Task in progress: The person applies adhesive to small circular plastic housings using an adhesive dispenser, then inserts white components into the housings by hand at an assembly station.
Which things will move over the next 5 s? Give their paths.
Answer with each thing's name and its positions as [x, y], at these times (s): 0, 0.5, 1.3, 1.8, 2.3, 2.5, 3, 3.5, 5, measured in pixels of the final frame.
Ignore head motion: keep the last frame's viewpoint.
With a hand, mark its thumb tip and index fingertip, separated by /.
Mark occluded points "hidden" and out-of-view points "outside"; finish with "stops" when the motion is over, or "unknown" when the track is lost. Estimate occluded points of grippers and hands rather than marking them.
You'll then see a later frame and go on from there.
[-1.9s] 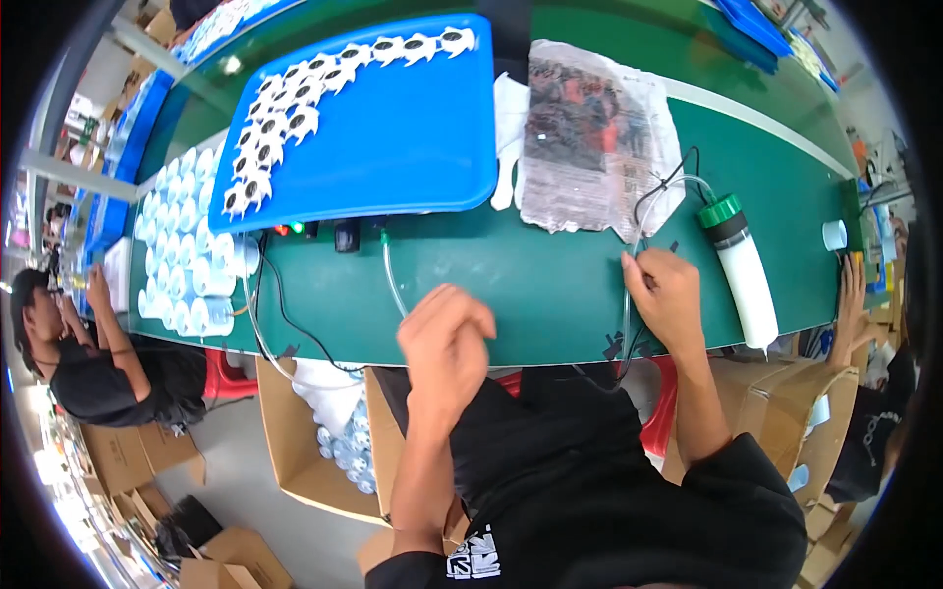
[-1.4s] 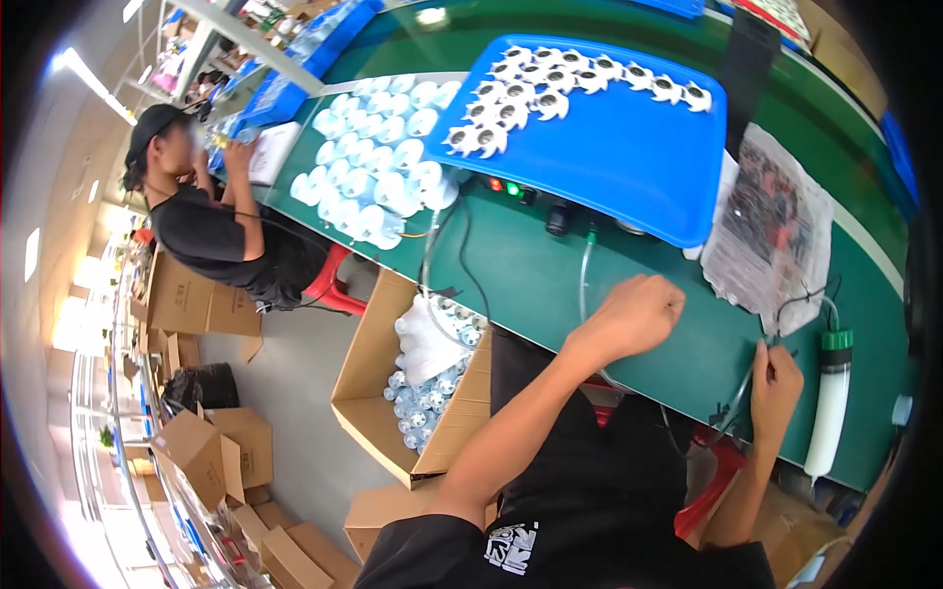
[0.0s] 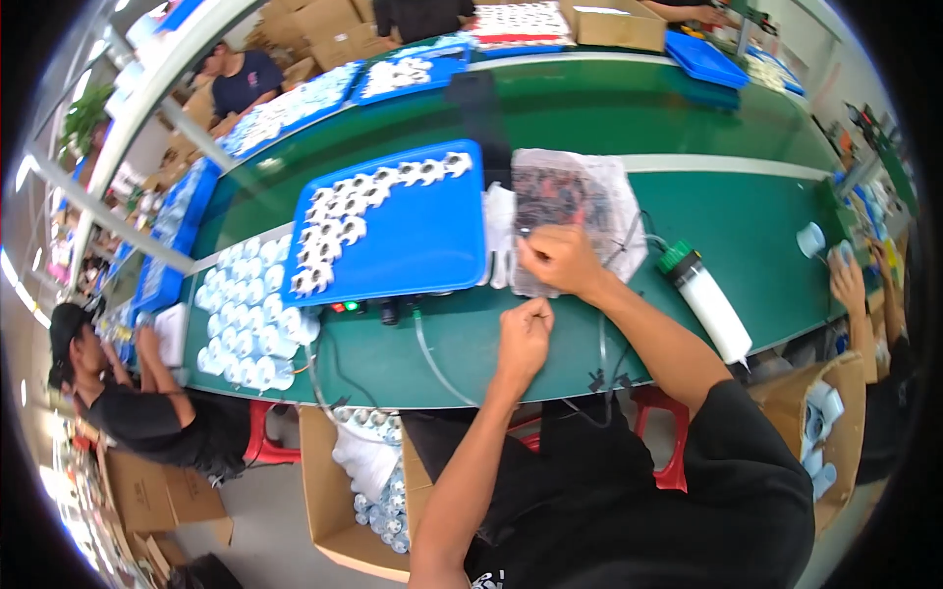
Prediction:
white adhesive dispenser with green cap: [706, 303] [706, 303] [706, 303] [706, 303] [706, 303] [706, 303] [706, 303] [706, 303] [565, 278]
light blue circular housing: [810, 239] [810, 239] [810, 239] [810, 239] [810, 239] [813, 236] [526, 330] [504, 349] [513, 352]
light blue circular housing: [840, 256] [840, 256] [840, 256] [840, 256] [840, 256] [809, 239] [703, 291] [558, 344] [558, 344]
left hand: [536, 320]/[544, 326] [524, 323]/[536, 326] [554, 324]/[565, 326] [525, 322]/[540, 326] [529, 325]/[544, 328] [543, 324]/[556, 327] [554, 360]/[501, 313] [533, 366]/[487, 328] [546, 366]/[507, 329]
right hand: [520, 250]/[540, 258] [523, 261]/[542, 271] [556, 246]/[577, 261] [692, 141]/[698, 143] [824, 273]/[818, 256] [822, 256]/[824, 249] [568, 333]/[564, 327] [667, 256]/[672, 234] [671, 206]/[577, 184]

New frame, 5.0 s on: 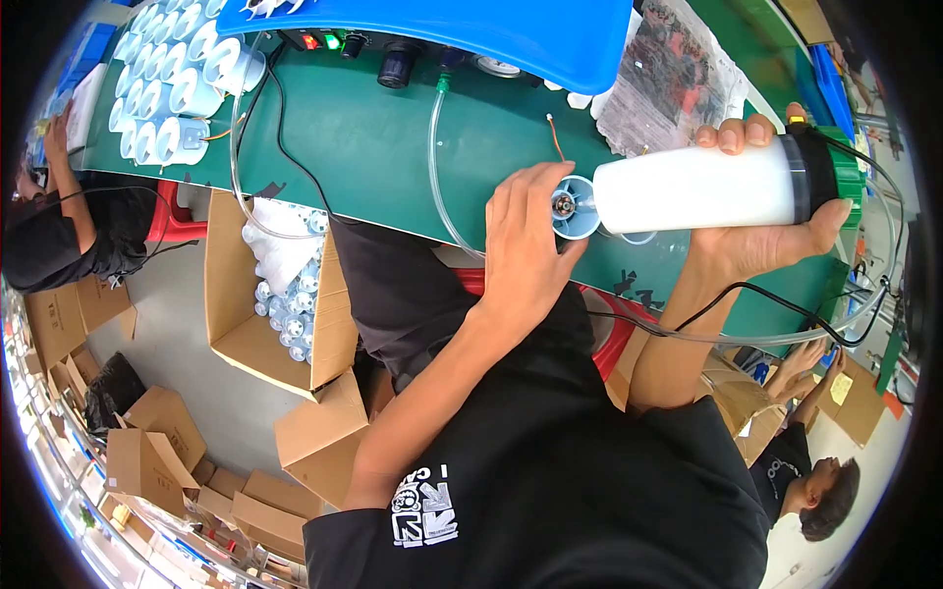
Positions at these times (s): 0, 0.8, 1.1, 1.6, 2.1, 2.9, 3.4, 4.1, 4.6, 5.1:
white adhesive dispenser with green cap: [722, 186] [718, 188] [718, 195] [720, 194] [762, 229] [754, 221] [753, 221] [752, 221] [799, 263] [742, 242]
light blue circular housing: [572, 208] [569, 208] [568, 208] [571, 204] [564, 201] [564, 201] [564, 201] [564, 201] [564, 201] [545, 170]
light blue circular housing: [634, 233] [634, 233] [634, 233] [634, 233] [633, 215] [630, 213] stops
left hand: [577, 231]/[567, 168] [575, 231]/[568, 168] [575, 232]/[568, 168] [576, 231]/[568, 166] [615, 255]/[622, 186] [614, 245]/[620, 189] unknown
right hand: [850, 240]/[793, 112] [847, 251]/[790, 123] [845, 262]/[790, 118] [848, 270]/[799, 123] [861, 297]/[836, 185] [852, 282]/[822, 172] [851, 291]/[822, 172] [850, 294]/[825, 176] [841, 228]/[831, 216] [740, 195]/[782, 188]

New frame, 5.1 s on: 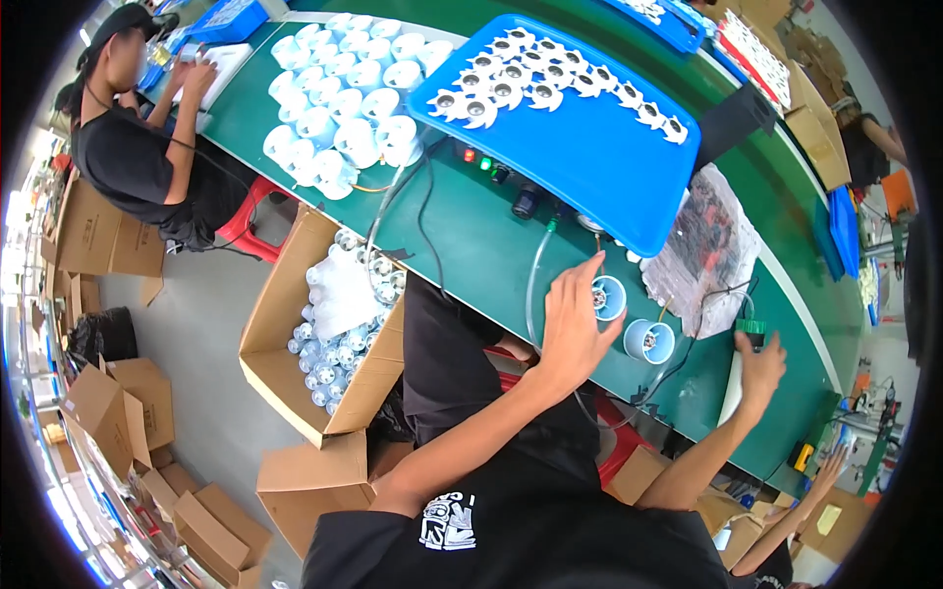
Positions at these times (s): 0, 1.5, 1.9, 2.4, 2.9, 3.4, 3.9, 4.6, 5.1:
light blue circular housing: [604, 299] [583, 297] [575, 317] [522, 276] [496, 243] stops
light blue circular housing: [648, 342] [648, 342] [648, 342] [648, 342] [648, 342] [648, 342] [627, 324] [627, 323] [627, 339]
white fan impeller: [545, 96] [618, 286] [578, 315] [524, 273] [498, 240] stops
white fan impeller: [586, 82] [586, 82] [586, 82] [586, 82] [590, 87] [635, 186] [640, 324] [636, 322] [630, 337]
left hand: [615, 313]/[598, 255] [602, 316]/[584, 263] [588, 334]/[577, 282] [545, 290]/[514, 242] [511, 266]/[467, 229] [658, 371]/[653, 288] [630, 342]/[631, 296] [628, 341]/[630, 296] [635, 362]/[634, 309]
right hand: [743, 335]/[779, 329] [640, 281]/[638, 278] [606, 303]/[608, 299] [656, 232]/[662, 275] [594, 103]/[586, 93] [653, 232]/[652, 219] [652, 320]/[648, 321] [656, 311]/[654, 341] [694, 350]/[679, 374]

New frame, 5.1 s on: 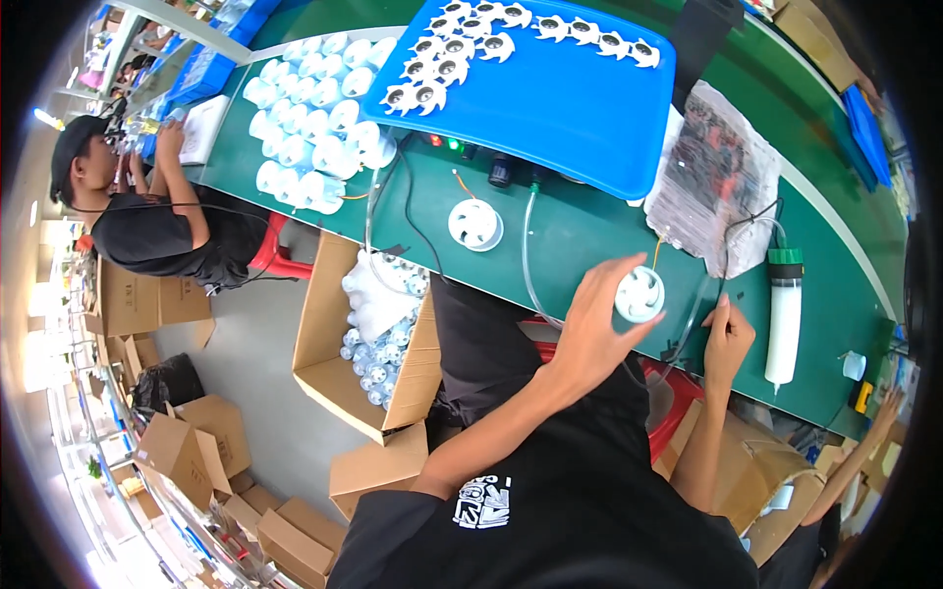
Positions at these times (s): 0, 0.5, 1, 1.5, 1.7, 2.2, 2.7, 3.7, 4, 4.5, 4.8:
light blue circular housing: [474, 225] [474, 225] [471, 212] [223, 152] [238, 136] [234, 117] outside outside outside hidden hidden
light blue circular housing: [638, 294] [477, 272] [482, 260] [237, 177] [251, 156] [246, 139] outside outside outside hidden hidden
white fan impeller: [471, 222] [471, 222] [468, 210] [221, 148] [236, 132] [231, 114] outside outside outside hidden hidden
white fan impeller: [638, 293] [476, 272] [481, 258] [233, 173] [247, 152] [241, 136] outside outside outside hidden hidden
left hand: [654, 317]/[640, 260] [494, 299]/[463, 249] [469, 243]/[467, 223] [223, 170]/[220, 161] [235, 151]/[235, 141] [278, 84]/[283, 77] unknown
right hand: [726, 292]/[715, 321] [713, 292]/[712, 316] [716, 285]/[712, 313] [724, 287]/[721, 314] [720, 291]/[720, 316] [710, 298]/[710, 319] [701, 295]/[702, 317] [701, 295]/[703, 319] [701, 294]/[705, 317] [698, 300]/[697, 320] [692, 288]/[691, 308]

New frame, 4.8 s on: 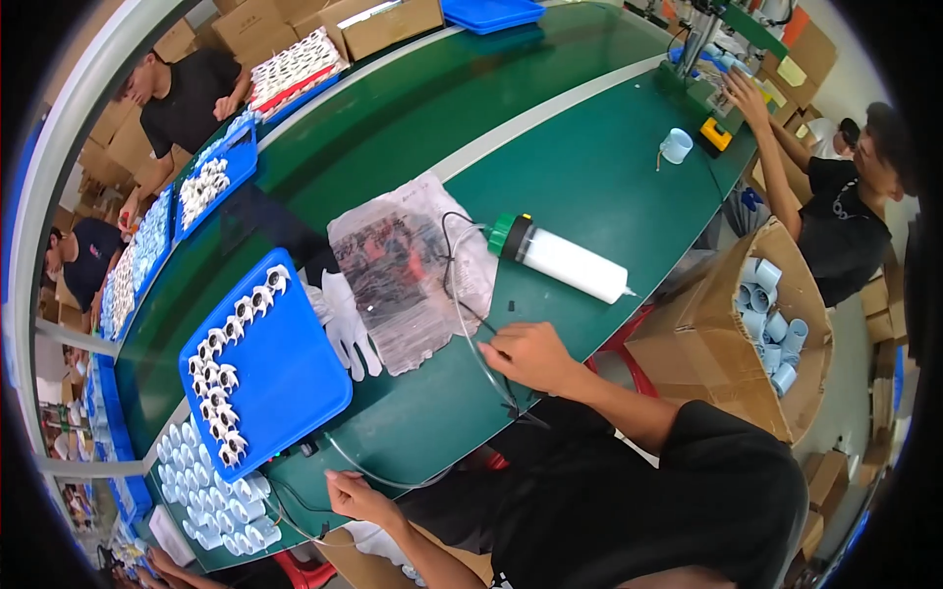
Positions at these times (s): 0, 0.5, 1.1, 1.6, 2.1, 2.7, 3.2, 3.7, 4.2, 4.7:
white adhesive dispenser with green cap: [563, 261] [563, 261] [563, 261] [563, 261] [563, 261] [563, 261] [563, 261] [563, 261] [591, 215] [457, 329]
light blue circular housing: [675, 146] [675, 146] [666, 144] [644, 100] [448, 412] [438, 408] [434, 409] [430, 414] [441, 407] [445, 408]
light blue circular housing: hidden [702, 181] [691, 168] [664, 109] [412, 394] [445, 393] [449, 402] stops
left hand: [324, 473]/[358, 483] [330, 471]/[361, 481] [336, 474]/[366, 482] [346, 465]/[376, 471] [473, 428]/[407, 408] [461, 422]/[399, 406] [453, 418]/[402, 406] [457, 422]/[399, 411] [461, 417]/[393, 405] [459, 415]/[405, 405]
right hand: [483, 351]/[504, 356] [473, 315]/[495, 316] [687, 138]/[691, 143] [666, 101]/[677, 96] [442, 402]/[449, 389] [470, 409]/[469, 397] [515, 348]/[482, 323] [473, 378]/[464, 315] [562, 201]/[559, 164] [506, 243]/[401, 251]

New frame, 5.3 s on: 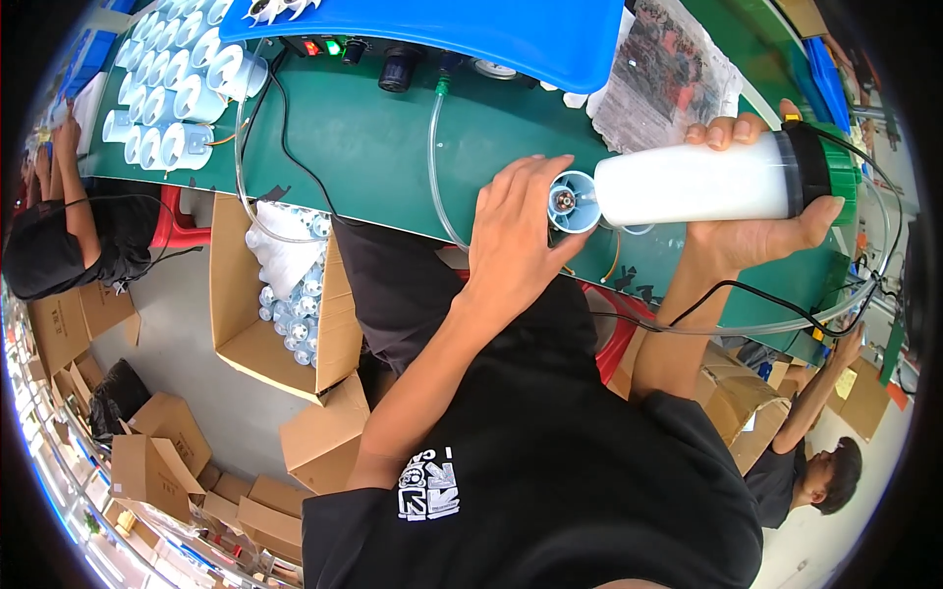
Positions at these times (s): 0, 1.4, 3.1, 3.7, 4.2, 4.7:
right hand: [841, 235]/[779, 103] [841, 252]/[783, 104] [844, 255]/[785, 103] [842, 246]/[785, 106] [843, 245]/[783, 105] [844, 260]/[787, 109]

